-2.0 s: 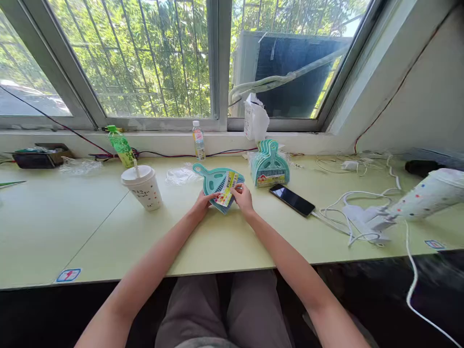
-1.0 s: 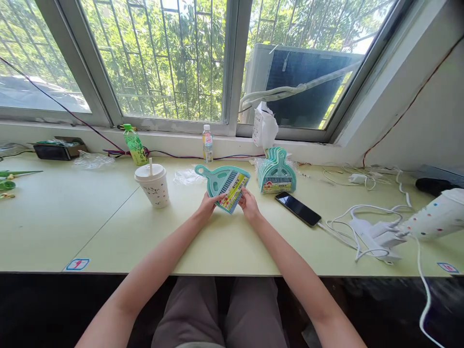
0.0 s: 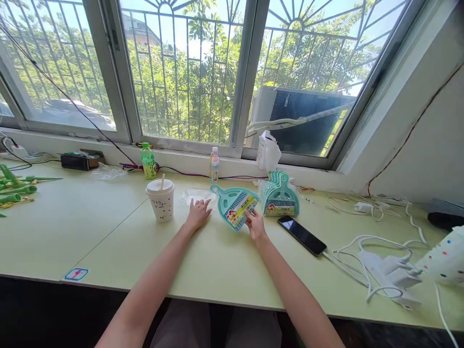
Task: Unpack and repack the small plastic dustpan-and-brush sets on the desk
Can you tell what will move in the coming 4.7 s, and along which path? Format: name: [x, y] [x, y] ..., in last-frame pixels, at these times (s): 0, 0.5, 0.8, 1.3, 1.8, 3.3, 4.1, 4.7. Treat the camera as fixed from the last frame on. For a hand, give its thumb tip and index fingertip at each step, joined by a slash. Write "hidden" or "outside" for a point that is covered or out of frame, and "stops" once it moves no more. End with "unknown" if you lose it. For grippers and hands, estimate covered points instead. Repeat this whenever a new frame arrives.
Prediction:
clear plastic bag: [198, 197] [205, 206] [209, 204] [209, 204] [202, 199] [229, 195] [233, 195] [234, 196]
left hand: [211, 208]/[212, 200] [213, 215]/[218, 218] [227, 223]/[225, 213] [210, 208]/[212, 207] [199, 202]/[201, 203] [231, 215]/[235, 213] [232, 211]/[234, 209] [234, 211]/[233, 206]

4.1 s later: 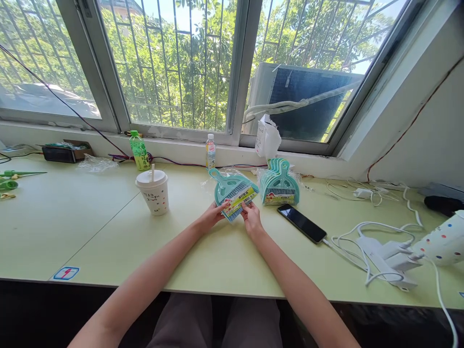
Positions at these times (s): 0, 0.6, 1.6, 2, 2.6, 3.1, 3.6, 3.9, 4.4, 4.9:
clear plastic bag: [231, 186] [232, 186] [236, 188] stops
right hand: [241, 201]/[243, 198] [241, 200]/[243, 197] [246, 196]/[249, 197] [245, 195]/[247, 196] [245, 199]/[252, 194] [243, 202]/[247, 195] stops

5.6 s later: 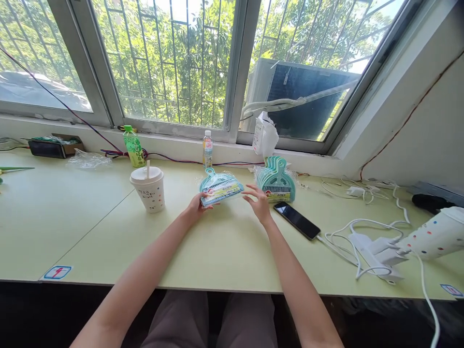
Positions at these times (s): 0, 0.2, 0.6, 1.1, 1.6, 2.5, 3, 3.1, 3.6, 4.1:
teal dustpan and brush set: [220, 187] [226, 189] [229, 190] [236, 191] [229, 190] [224, 195] [200, 179] [200, 176] [198, 177] [195, 176]
yellow paper label: [221, 193] [228, 197] [231, 199] [236, 199] [228, 198] [228, 200] [200, 183] [199, 182] [196, 181] [194, 180]
clear plastic bag: [220, 186] [226, 188] [229, 189] [236, 190] [229, 189] [224, 193] [200, 178] [200, 175] [198, 176] [195, 175]
teal dustpan: [278, 182] [278, 182] [278, 182] [278, 182] [278, 182] [278, 182] [281, 182] [282, 180] [279, 183] [235, 193]
small teal brush: [278, 185] [278, 185] [278, 185] [278, 185] [278, 185] [278, 185] [280, 185] [281, 183] [279, 186] [234, 195]
yellow paper label: [278, 195] [278, 195] [278, 195] [278, 195] [278, 195] [278, 195] [282, 195] [283, 194] [281, 197] [242, 203]
clear plastic bag: hidden hidden hidden hidden hidden [282, 185] [281, 184] [282, 182] [279, 185] [236, 193]
left hand: [210, 196]/[214, 192] [215, 200]/[221, 198] [218, 205]/[225, 203] [227, 204]/[221, 187] [210, 193]/[210, 185] [221, 206]/[232, 202] [208, 191]/[208, 185] [207, 188]/[206, 182] [210, 197]/[216, 190] [220, 190]/[226, 190]
right hand: [245, 196]/[244, 191] [247, 193]/[245, 193] [247, 196]/[247, 187] [251, 198]/[251, 194] [244, 201]/[247, 196] [239, 199]/[241, 198] [262, 197]/[262, 191] [262, 198]/[263, 196] [262, 199]/[262, 197] [219, 210]/[219, 211]

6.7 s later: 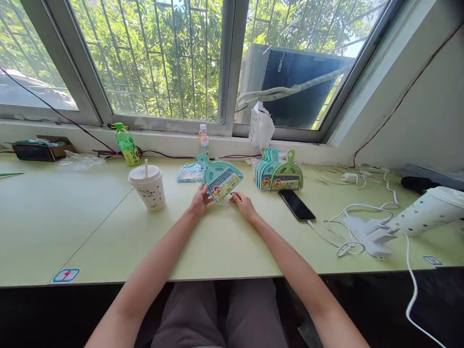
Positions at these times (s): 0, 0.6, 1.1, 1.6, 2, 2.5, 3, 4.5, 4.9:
teal dustpan: [220, 177] [232, 183] [234, 186] [239, 185] [226, 190] [234, 189] hidden [235, 214] [233, 214]
small teal brush: [222, 179] [234, 185] [237, 186] [241, 185] [228, 192] [238, 185] [263, 192] [234, 214] [233, 214]
yellow paper label: [225, 186] [238, 191] [243, 189] [247, 190] [250, 208] [269, 221] [269, 221] hidden hidden
clear plastic bag: [221, 182] [232, 181] [204, 171] stops
left hand: [212, 183]/[212, 180] [217, 188]/[218, 182] [190, 180]/[195, 178] [199, 179]/[199, 175] [218, 184]/[220, 189] [231, 196]/[229, 189] unknown
right hand: [233, 193]/[231, 197] [240, 189]/[242, 194] [245, 188]/[248, 189] [247, 190]/[251, 191] [245, 200]/[243, 199] [236, 193]/[236, 189] [270, 176]/[267, 182] [236, 197]/[236, 195] [234, 197]/[236, 195]

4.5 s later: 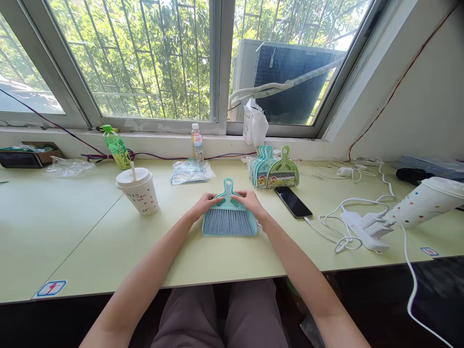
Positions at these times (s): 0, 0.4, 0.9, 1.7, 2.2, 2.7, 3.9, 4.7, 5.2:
teal dustpan: [229, 215] [227, 215] [222, 198] [222, 195] [223, 192] [225, 188] [229, 194] [225, 188] [225, 185]
small teal brush: [228, 215] [227, 215] [224, 200] [224, 196] [225, 192] [226, 188] [231, 194] [226, 188] [226, 185]
yellow paper label: hidden hidden [263, 219] [234, 206] [229, 199] [232, 192] [236, 196] [231, 192] [231, 190]
clear plastic bag: [195, 171] [195, 171] [195, 171] [195, 171] [195, 171] [195, 171] [193, 183] [203, 167] [211, 170]
left hand: [226, 199]/[225, 205] [225, 199]/[224, 204] [216, 198]/[217, 194] [219, 197]/[219, 190] [223, 199]/[220, 188] [209, 184]/[210, 183] [194, 193]/[196, 195] [206, 185]/[208, 179] [205, 178]/[206, 175]
right hand: [230, 197]/[230, 195] [228, 197]/[230, 195] [246, 205]/[241, 200] [239, 195]/[241, 195] [241, 184]/[248, 178] [231, 193]/[235, 191] [237, 196]/[239, 193] [231, 193]/[235, 191] [232, 191]/[235, 190]

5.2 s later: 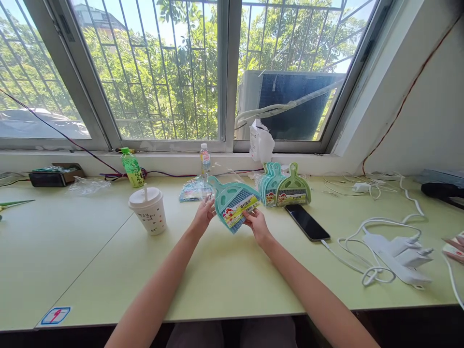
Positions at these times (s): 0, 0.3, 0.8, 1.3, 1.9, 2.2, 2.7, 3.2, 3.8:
clear plastic bag: [221, 190] [238, 193] [239, 199] [237, 203] [240, 204] [241, 205] [239, 204] [233, 206] [239, 205]
left hand: [215, 197]/[215, 192] [231, 209]/[233, 205] [235, 212]/[236, 208] [233, 213]/[228, 208] [238, 217]/[233, 205] [239, 220]/[234, 207] [235, 221]/[233, 206] [230, 214]/[228, 206] [238, 213]/[232, 205]
right hand: [242, 210]/[245, 208] [245, 207]/[248, 207] [244, 209]/[246, 209] [245, 211]/[247, 209] [249, 208]/[253, 207] [251, 207]/[254, 208] [255, 203]/[254, 207] [241, 212]/[244, 207] [245, 210]/[250, 204]

